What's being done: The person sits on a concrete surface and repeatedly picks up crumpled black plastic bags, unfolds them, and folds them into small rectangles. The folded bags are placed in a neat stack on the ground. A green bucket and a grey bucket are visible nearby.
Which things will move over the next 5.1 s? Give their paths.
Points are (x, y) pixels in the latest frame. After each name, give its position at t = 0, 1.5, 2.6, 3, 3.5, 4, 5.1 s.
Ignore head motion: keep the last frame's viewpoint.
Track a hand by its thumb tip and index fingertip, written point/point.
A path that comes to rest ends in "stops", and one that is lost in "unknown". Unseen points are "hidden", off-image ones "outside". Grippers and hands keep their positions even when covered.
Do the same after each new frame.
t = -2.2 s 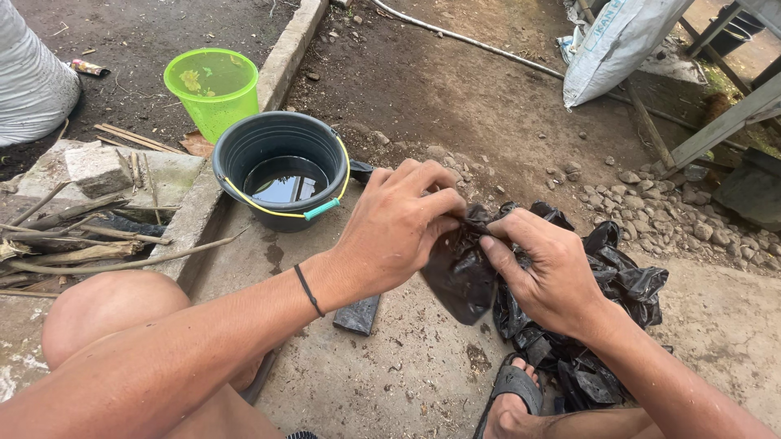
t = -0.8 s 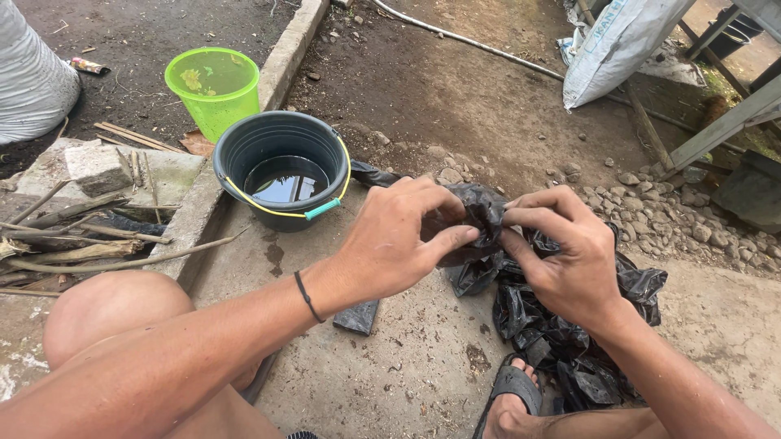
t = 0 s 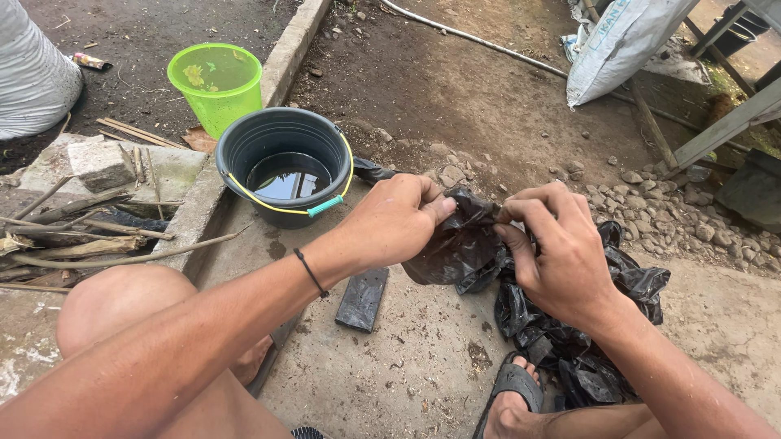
black plastic bag: (455, 241) (471, 227) (480, 260) (484, 242) (484, 225) (484, 223) (494, 242)
left hand: (449, 202)/(435, 214) (442, 196)/(427, 210) (454, 222)/(450, 212) (439, 187)/(440, 195) (422, 190)/(423, 190) (450, 169)/(438, 161) (487, 256)/(459, 179)
right hand: (501, 229)/(508, 213) (491, 234)/(496, 223) (522, 221)/(530, 204) (550, 205)/(547, 189) (539, 209)/(544, 197) (536, 214)/(543, 198) (535, 224)/(551, 215)

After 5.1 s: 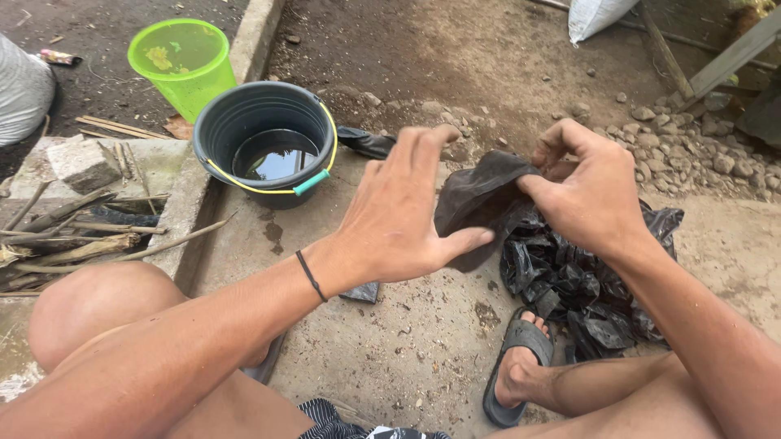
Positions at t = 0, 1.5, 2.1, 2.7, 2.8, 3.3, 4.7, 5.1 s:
black plastic bag: (481, 201) (529, 109) (501, 153) (477, 114) (478, 130) (512, 104) (462, 111) (495, 115)
left hand: (472, 218)/(435, 137) (481, 172)/(484, 178) (461, 119)/(451, 110) (411, 94)/(401, 97) (410, 95)/(399, 93) (444, 104)/(437, 89) (408, 89)/(405, 104) (437, 116)/(438, 110)
right hand: (525, 177)/(542, 166) (552, 123)/(547, 92) (515, 153)/(504, 126) (506, 150)/(544, 114) (504, 161)/(528, 123) (552, 117)/(538, 96) (556, 99)/(564, 87) (528, 123)/(532, 110)

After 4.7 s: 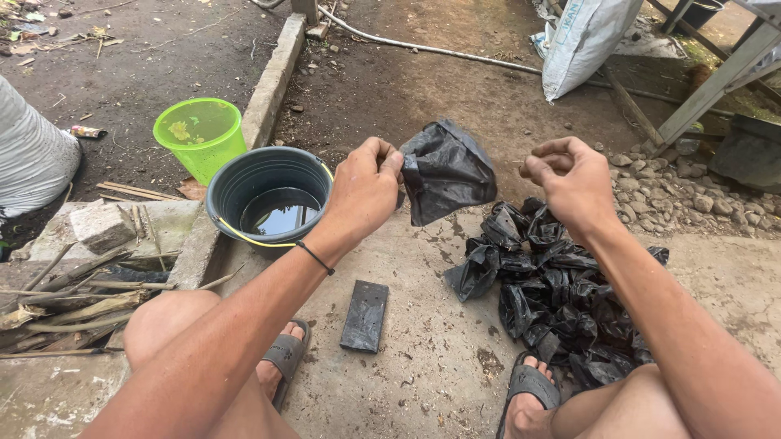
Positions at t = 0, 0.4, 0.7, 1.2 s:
black plastic bag: (445, 171) (474, 173) (469, 187) (464, 207)
left hand: (398, 155)/(396, 167) (423, 176)/(424, 171) (424, 185)/(432, 177) (418, 211)/(426, 204)
right hand: (526, 158)/(532, 147) (505, 178)/(508, 167) (522, 159)/(521, 146) (516, 170)/(508, 188)

